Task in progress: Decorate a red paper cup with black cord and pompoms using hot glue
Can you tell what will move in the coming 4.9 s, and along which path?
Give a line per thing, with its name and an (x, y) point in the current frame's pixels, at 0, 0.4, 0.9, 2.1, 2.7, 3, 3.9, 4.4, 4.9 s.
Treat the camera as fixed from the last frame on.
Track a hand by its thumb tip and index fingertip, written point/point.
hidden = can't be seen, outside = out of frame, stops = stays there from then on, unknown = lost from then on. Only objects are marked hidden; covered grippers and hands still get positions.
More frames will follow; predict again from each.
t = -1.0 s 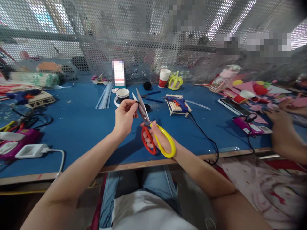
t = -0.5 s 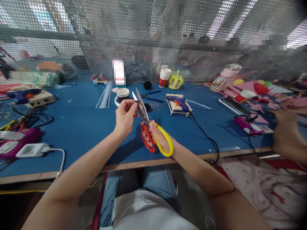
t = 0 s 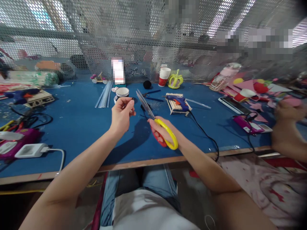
scissors with red and yellow handles: (156, 121) (167, 118) (165, 132) stops
blue hot glue gun: (179, 101) (179, 101) (179, 101) (179, 101) (179, 100) (182, 90) (160, 110) stops
thin black stick: (132, 102) (132, 112) (136, 125) (143, 113) (134, 120) (133, 120) (134, 106) stops
left hand: (134, 101)/(132, 101) (140, 103)/(137, 103) (145, 115)/(141, 115) (144, 115)/(142, 114) (142, 112)/(140, 111) (141, 112)/(140, 111) (136, 109)/(134, 107) stops
right hand: (150, 121)/(149, 122) (167, 123)/(170, 117) (145, 114)/(146, 115) (144, 115)/(147, 119) (178, 104)/(180, 104) (180, 101)/(183, 96) (157, 117)/(157, 119) stops

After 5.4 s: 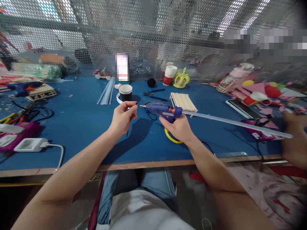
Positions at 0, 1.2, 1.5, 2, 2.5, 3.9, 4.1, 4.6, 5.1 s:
blue hot glue gun: (166, 111) (168, 108) (166, 110) (172, 103) (186, 88) (182, 97) (183, 96) (187, 98) (187, 98)
ball of black cord with loose strand: (149, 106) (149, 106) (149, 106) (149, 106) (149, 106) (149, 106) (149, 106) (149, 106) (142, 103)
right hand: (161, 118)/(160, 118) (161, 117)/(162, 119) (160, 118)/(162, 121) (166, 113)/(165, 115) (181, 90)/(185, 98) (176, 104)/(189, 96) (178, 103)/(192, 96) (175, 101)/(189, 92) (143, 107)/(140, 102)

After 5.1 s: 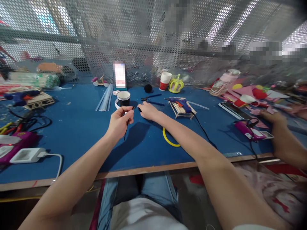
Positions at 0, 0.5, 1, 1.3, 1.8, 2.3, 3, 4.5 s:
thin black stick: (128, 124) (131, 126) (142, 116) (142, 117) (143, 117) (143, 116) (143, 114) (141, 114)
ball of black cord with loose strand: (141, 109) (142, 108) (148, 109) (147, 109) (147, 107) (149, 108) (153, 107) (150, 110)
left hand: (135, 111)/(132, 109) (139, 114)/(137, 113) (143, 118)/(141, 117) (142, 119)/(142, 118) (142, 118)/(142, 117) (145, 119)/(141, 119) (144, 116)/(143, 120) (139, 116)/(140, 118)
right hand: (141, 112)/(138, 107) (144, 105)/(140, 109) (151, 109)/(143, 117) (150, 109)/(144, 117) (150, 110)/(144, 117) (152, 110)/(144, 117) (154, 109)/(143, 115) (153, 110)/(140, 113)

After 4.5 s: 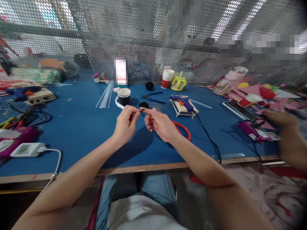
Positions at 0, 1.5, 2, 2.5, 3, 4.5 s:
thin black stick: (140, 111) (138, 112) (138, 113) (137, 117) stops
right hand: (152, 108)/(140, 110) (155, 107)/(138, 111) (151, 112)/(139, 125) (151, 110)/(152, 118) (151, 110)/(154, 120) (149, 112)/(152, 118)

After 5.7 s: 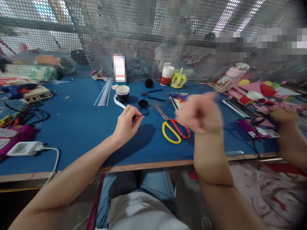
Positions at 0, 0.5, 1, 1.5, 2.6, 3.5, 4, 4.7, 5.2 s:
thin black stick: (138, 117) (130, 116) (141, 117) stops
right hand: (176, 102)/(168, 103) (144, 111)/(149, 122) (142, 115)/(149, 118) (148, 105)/(146, 116) (144, 114)/(150, 120) (147, 108)/(150, 117) (146, 112)/(150, 116) (151, 105)/(152, 116) (148, 109)/(152, 116)

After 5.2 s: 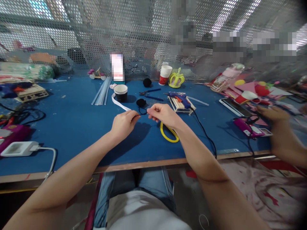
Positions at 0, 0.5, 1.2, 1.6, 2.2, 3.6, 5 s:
thin black stick: (139, 115) (138, 115) (137, 113) (132, 113) (133, 113) (133, 114) (137, 115)
right hand: (146, 108)/(150, 115) (147, 108)/(153, 115) (153, 102)/(149, 110) (150, 110)/(148, 111) (150, 112)/(147, 112) (148, 112)/(146, 114) (148, 108)/(151, 116)

